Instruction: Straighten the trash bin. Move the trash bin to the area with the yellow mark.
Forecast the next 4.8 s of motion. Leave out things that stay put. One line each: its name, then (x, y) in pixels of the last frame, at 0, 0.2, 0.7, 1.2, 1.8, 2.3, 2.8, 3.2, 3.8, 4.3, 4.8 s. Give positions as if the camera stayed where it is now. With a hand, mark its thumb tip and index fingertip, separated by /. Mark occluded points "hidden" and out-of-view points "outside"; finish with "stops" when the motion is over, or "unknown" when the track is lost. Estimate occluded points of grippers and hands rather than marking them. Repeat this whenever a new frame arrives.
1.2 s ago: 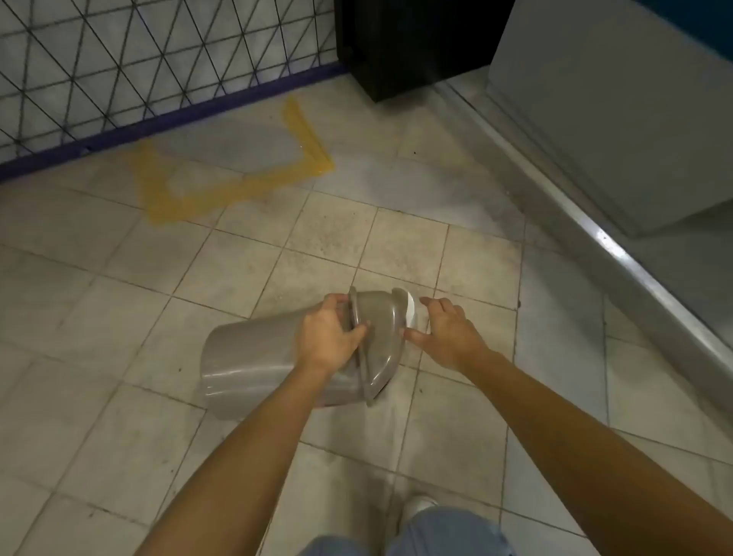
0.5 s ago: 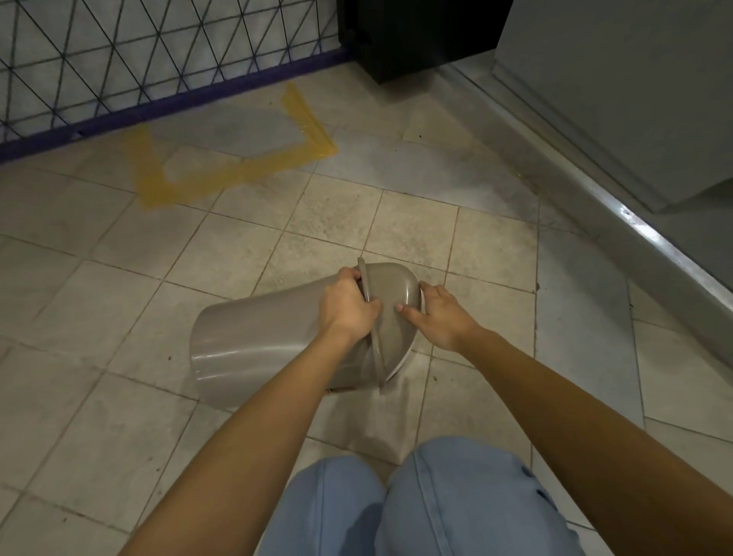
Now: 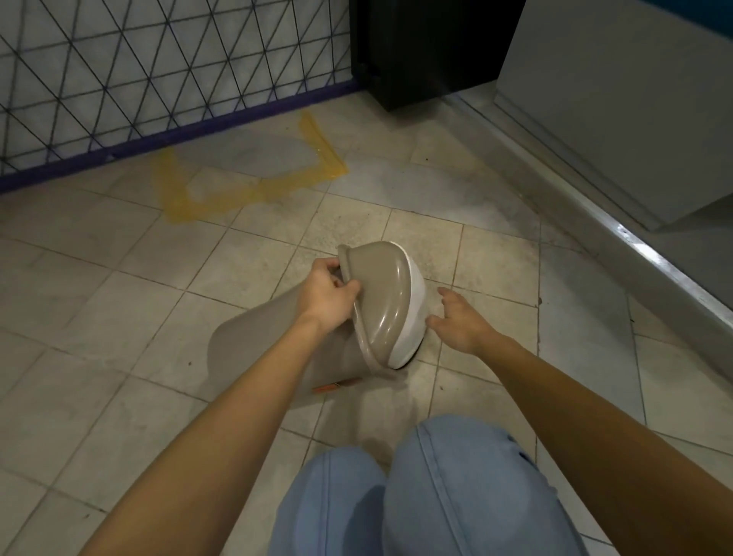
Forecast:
beige trash bin with white swing lid: (323, 326) (334, 316) (342, 318) (354, 294) (332, 298) (329, 300) (319, 267) (311, 241) (296, 209) (286, 192) (261, 172)
left hand: (357, 279)/(342, 261) (338, 270)/(322, 252) (323, 270)/(305, 251) (293, 273)/(282, 256) (258, 299)/(255, 282) (284, 315)/(259, 284) (308, 313)/(253, 252) (297, 281)/(245, 228) (283, 246)/(236, 213) (272, 225)/(227, 197) (247, 200)/(206, 178)
right hand: (423, 316)/(440, 287) (419, 324)/(449, 299) (414, 339)/(416, 330) (420, 300)/(426, 271) (386, 322)/(400, 265) (369, 349)/(390, 255) (356, 310)/(370, 228) (343, 278)/(356, 203) (326, 245)/(337, 176) (315, 223)/(326, 160) (291, 198)/(302, 144)

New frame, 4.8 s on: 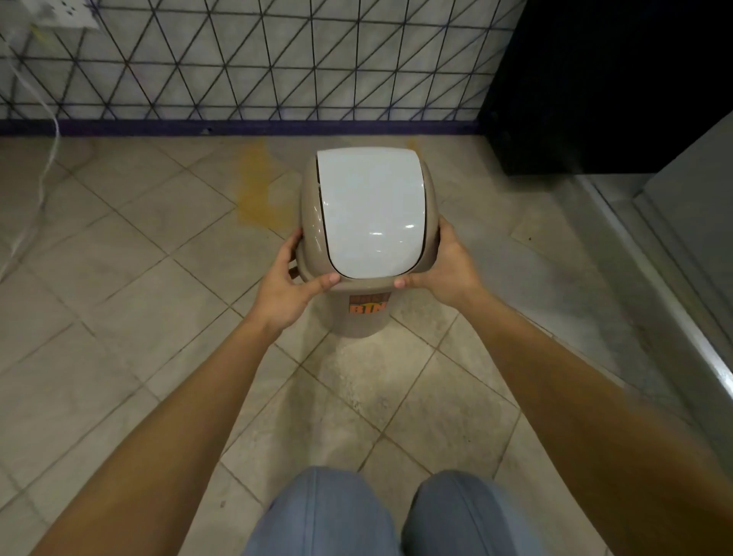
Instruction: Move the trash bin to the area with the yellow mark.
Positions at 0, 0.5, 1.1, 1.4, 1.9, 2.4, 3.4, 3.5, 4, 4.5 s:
beige trash bin with white swing lid: (366, 240) (366, 220) (358, 183) (349, 158) (344, 133) (345, 132) (341, 93) (341, 90) (337, 65) (341, 53)
left hand: (340, 274)/(300, 224) (340, 252)/(302, 207) (331, 215)/(294, 174) (328, 185)/(291, 149) (326, 160)/(295, 124) (324, 163)/(293, 125) (317, 124)/(293, 73) (316, 119)/(292, 69) (313, 94)/(292, 49) (317, 80)/(299, 36)
right hand: (390, 284)/(423, 217) (389, 263)/(417, 199) (376, 223)/(404, 161) (368, 198)/(396, 138) (365, 173)/(393, 122) (373, 167)/(395, 119) (370, 128)/(390, 80) (369, 124)/(389, 75) (365, 104)/(385, 57) (368, 84)/(386, 42)

